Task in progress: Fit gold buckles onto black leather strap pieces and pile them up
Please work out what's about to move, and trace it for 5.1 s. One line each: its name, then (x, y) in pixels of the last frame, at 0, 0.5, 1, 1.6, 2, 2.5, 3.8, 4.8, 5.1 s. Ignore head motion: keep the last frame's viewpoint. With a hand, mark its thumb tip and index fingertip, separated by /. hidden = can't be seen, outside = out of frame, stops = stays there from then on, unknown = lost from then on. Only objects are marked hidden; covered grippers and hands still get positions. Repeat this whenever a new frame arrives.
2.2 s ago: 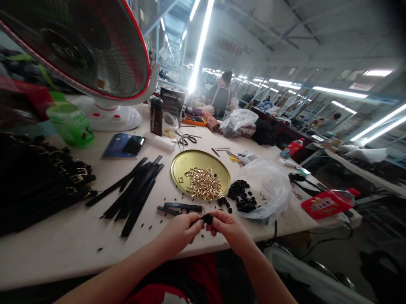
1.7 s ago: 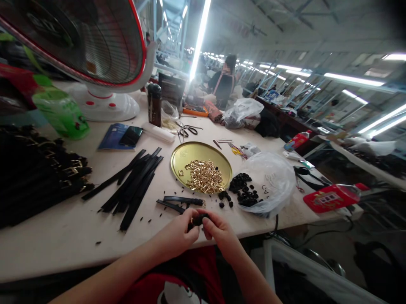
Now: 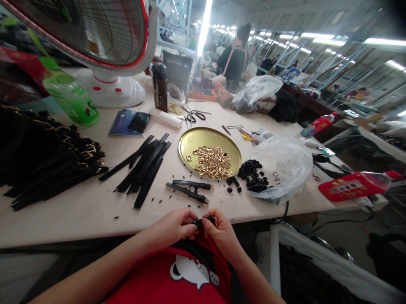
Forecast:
black leather strap with gold buckle: (196, 224) (198, 225) (196, 229) (197, 231) (197, 228) (199, 223) (194, 214) (193, 221) (196, 212)
left hand: (198, 230)/(200, 226) (196, 229)/(203, 216) (193, 235)/(199, 222) (195, 235)/(193, 238) (197, 233)/(192, 244) (195, 228)/(193, 234) (191, 218)/(194, 223) (190, 223)/(187, 229) (190, 213)/(188, 219)
right hand: (203, 220)/(205, 221) (204, 223)/(204, 224) (200, 227)/(203, 228) (202, 231)/(203, 229) (204, 232)/(200, 228) (203, 228)/(203, 231) (196, 222)/(192, 207) (198, 226)/(192, 219) (199, 215)/(194, 209)

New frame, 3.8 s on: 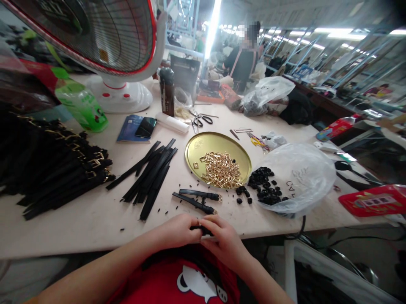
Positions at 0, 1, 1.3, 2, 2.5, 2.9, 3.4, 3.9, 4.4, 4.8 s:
black leather strap with gold buckle: (201, 229) (201, 235) (203, 226) (198, 207) (196, 203) stops
black leather strap piece: hidden hidden hidden (167, 175) (198, 230) (204, 227) (208, 231) (204, 226) (201, 227) (204, 219)
left hand: (198, 235)/(202, 240) (198, 240)/(194, 247) (198, 229)/(195, 235) (163, 179)/(169, 174) (192, 225)/(195, 208) (217, 217)/(213, 217) (214, 238)/(219, 225) (212, 234)/(215, 222) (209, 232)/(212, 220) (212, 220)/(212, 211)
right hand: (204, 239)/(199, 222) (206, 243)/(200, 235) (208, 231)/(202, 223) (217, 215)/(214, 204) (217, 241)/(214, 233) (242, 209)/(239, 208) (259, 196)/(255, 191) (265, 189)/(264, 188) (265, 184)/(262, 181) (260, 177)/(260, 174)

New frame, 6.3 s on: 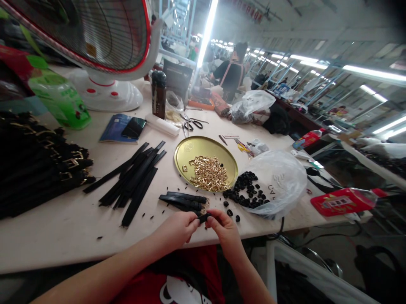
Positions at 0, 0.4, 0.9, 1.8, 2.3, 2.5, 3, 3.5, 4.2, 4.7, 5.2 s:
black leather strap piece: (196, 222) (197, 231) (200, 220) (188, 205) (192, 214) (194, 215) (190, 211) (189, 216) (189, 218) (190, 223) (194, 226)
gold buckle: hidden hidden hidden (218, 190) (200, 218) (203, 216) (199, 220) (197, 222) (196, 223) (195, 234) (210, 213)
small black keeper loop: (204, 217) (202, 231) hidden hidden hidden hidden hidden hidden hidden hidden hidden
left hand: (200, 221)/(196, 234) (199, 235)/(197, 244) (200, 224)/(199, 208) (198, 210)/(195, 209) (203, 220)/(197, 224) (201, 219)/(196, 226) (200, 215)/(195, 222) (199, 218)/(192, 227) (195, 221)/(190, 229) (203, 226)/(194, 234) (195, 230)/(193, 239)
right hand: (209, 219)/(208, 213) (207, 232)/(205, 226) (198, 225)/(193, 225) (219, 188)/(220, 190) (204, 221)/(205, 221) (208, 219)/(205, 225) (204, 218)/(201, 226) (200, 219)/(199, 228) (199, 223)/(197, 231) (196, 235)/(199, 227) (213, 218)/(215, 213)

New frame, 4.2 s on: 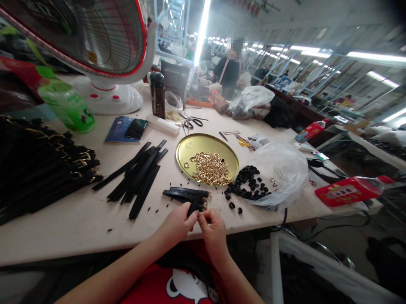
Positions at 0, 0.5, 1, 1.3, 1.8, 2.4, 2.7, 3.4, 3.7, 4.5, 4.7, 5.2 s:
black leather strap piece: (192, 209) (193, 213) (196, 216) (197, 217) (201, 213) (202, 219) (201, 220) (199, 223) (199, 222) (202, 206) (202, 206) (203, 212)
gold buckle: (198, 215) (197, 223) (211, 204) (209, 210) (209, 207) (203, 222) (202, 222) hidden hidden hidden hidden hidden
small black keeper loop: (240, 210) (240, 210) (240, 210) (240, 210) (240, 210) (240, 210) (240, 210) (240, 210) (241, 210) (216, 207) (213, 206) (212, 210)
left hand: (197, 213)/(193, 220) (205, 216)/(196, 224) (197, 219)/(196, 228) (199, 221)/(199, 229) (201, 217)/(200, 225) (203, 222)/(195, 227) (202, 223)/(196, 231) (203, 226)/(197, 224) (206, 226)/(203, 231) (209, 207)/(206, 212) (206, 205)/(204, 212) (206, 213)/(205, 220)
right hand: (201, 214)/(200, 222) (199, 225)/(201, 218) (214, 208)/(216, 204) (210, 211)/(210, 211) (213, 205)/(213, 208) (207, 215)/(203, 221) (211, 215)/(206, 220) (206, 231)/(203, 226) (240, 215)/(236, 209) (213, 208)/(218, 209) (212, 206)/(218, 207) (217, 207)/(215, 213)

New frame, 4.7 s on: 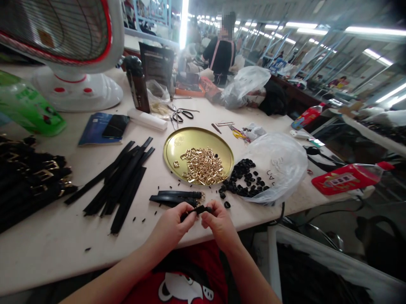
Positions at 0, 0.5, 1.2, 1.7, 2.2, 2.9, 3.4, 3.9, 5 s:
black leather strap piece: (192, 214) (193, 222) (193, 233) (194, 226) (189, 240) (183, 243) (191, 242) (191, 241) (189, 251)
gold buckle: hidden hidden hidden (194, 226) (197, 238) hidden hidden hidden hidden
small black keeper loop: (206, 209) (203, 216) (200, 229) hidden hidden hidden hidden hidden hidden
left hand: (196, 214)/(195, 220) (196, 224)/(195, 230) (196, 234)/(197, 241) (192, 224)/(193, 223) (196, 240)/(188, 239) (185, 254)/(189, 241) (188, 250)/(192, 252) (190, 246)/(194, 235) (190, 255)/(184, 263)
right hand: (202, 213)/(210, 213) (209, 215)/(207, 220) (205, 229)/(204, 224) (200, 224)/(197, 227) (199, 244)/(198, 242) (194, 239)/(196, 235) (199, 242)/(198, 240) (196, 238)/(202, 240) (196, 249)/(198, 250)

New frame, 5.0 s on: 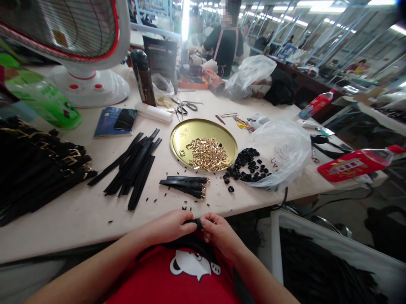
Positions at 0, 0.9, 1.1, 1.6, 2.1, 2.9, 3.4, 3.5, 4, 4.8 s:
black leather strap piece: (195, 223) (197, 235) (197, 242) (197, 264) (191, 269) (184, 275) (175, 275) (176, 275) (178, 269) (182, 262)
left hand: (197, 225)/(192, 233) (197, 238)/(196, 236) (198, 248)/(202, 247) (197, 275)/(200, 268) (187, 278)/(182, 282) (179, 281)/(176, 284) (172, 281)/(171, 283) (171, 279)/(172, 278) (172, 276)/(176, 271) (175, 263)/(181, 261)
right hand: (202, 221)/(204, 224) (201, 235)/(202, 233) (202, 243)/(203, 240) (203, 271)/(201, 267) (197, 275)/(196, 272) (195, 277)/(191, 276) (185, 279)/(182, 279) (183, 282)/(180, 281) (186, 273)/(185, 272) (189, 270)/(187, 266)

